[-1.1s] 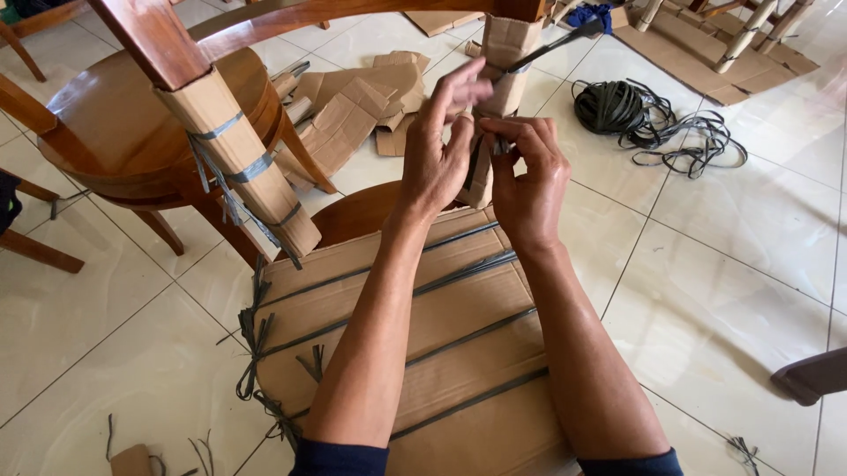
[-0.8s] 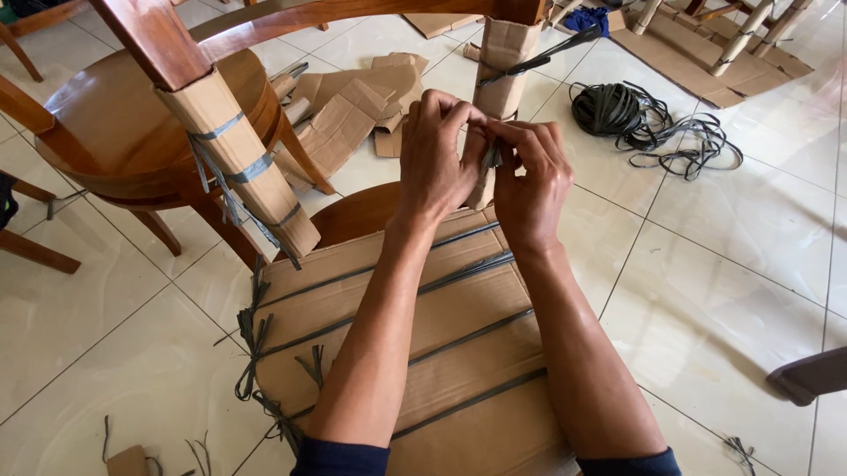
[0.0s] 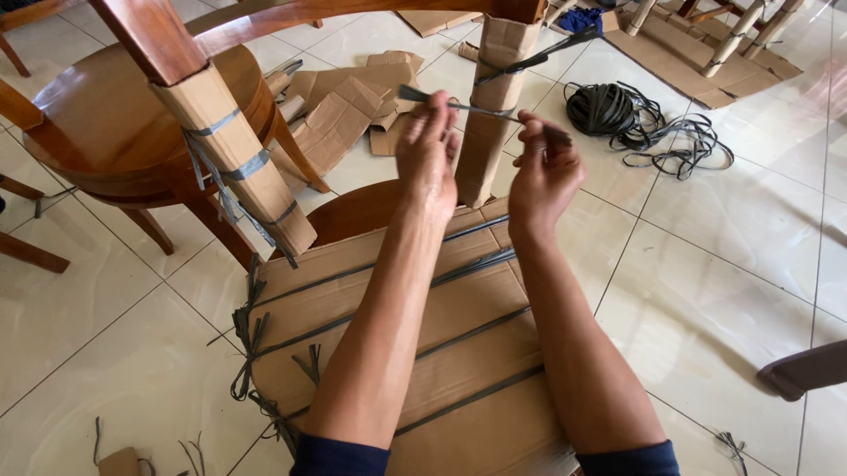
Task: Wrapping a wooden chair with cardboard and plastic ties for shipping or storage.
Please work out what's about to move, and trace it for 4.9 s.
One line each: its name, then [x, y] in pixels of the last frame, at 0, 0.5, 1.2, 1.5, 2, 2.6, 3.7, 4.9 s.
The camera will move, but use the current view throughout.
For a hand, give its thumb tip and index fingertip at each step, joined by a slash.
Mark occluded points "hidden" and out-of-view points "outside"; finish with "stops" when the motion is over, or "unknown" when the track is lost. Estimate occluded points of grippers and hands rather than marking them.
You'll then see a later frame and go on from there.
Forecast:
short dark grey plastic tie: [484, 112] [489, 123] [491, 119] [488, 119] [493, 120] [507, 105] [511, 115] [503, 116]
left hand: [435, 98]/[441, 101] [411, 91]/[424, 106] [419, 84]/[427, 92] [423, 85]/[431, 91] [418, 89]/[432, 97] [532, 106]/[531, 111] [503, 118]/[500, 118] [454, 82]/[432, 69]
right hand: [532, 120]/[520, 124] [553, 125]/[533, 133] [559, 115]/[543, 120] [541, 138]/[514, 124] [516, 126]/[513, 131] [491, 122]/[495, 108] [516, 108]/[524, 105] [516, 131]/[506, 126]

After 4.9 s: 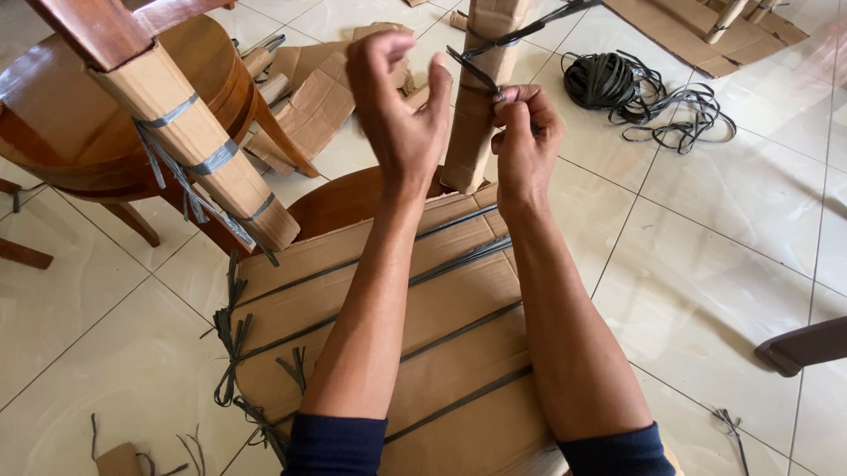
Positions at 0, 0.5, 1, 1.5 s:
left hand: [439, 54]/[413, 40] [490, 106]/[488, 99] [491, 107]/[485, 103] [476, 104]/[471, 100]
right hand: [508, 108]/[497, 103] [516, 106]/[500, 104] [502, 95]/[498, 96] [518, 89]/[537, 69]

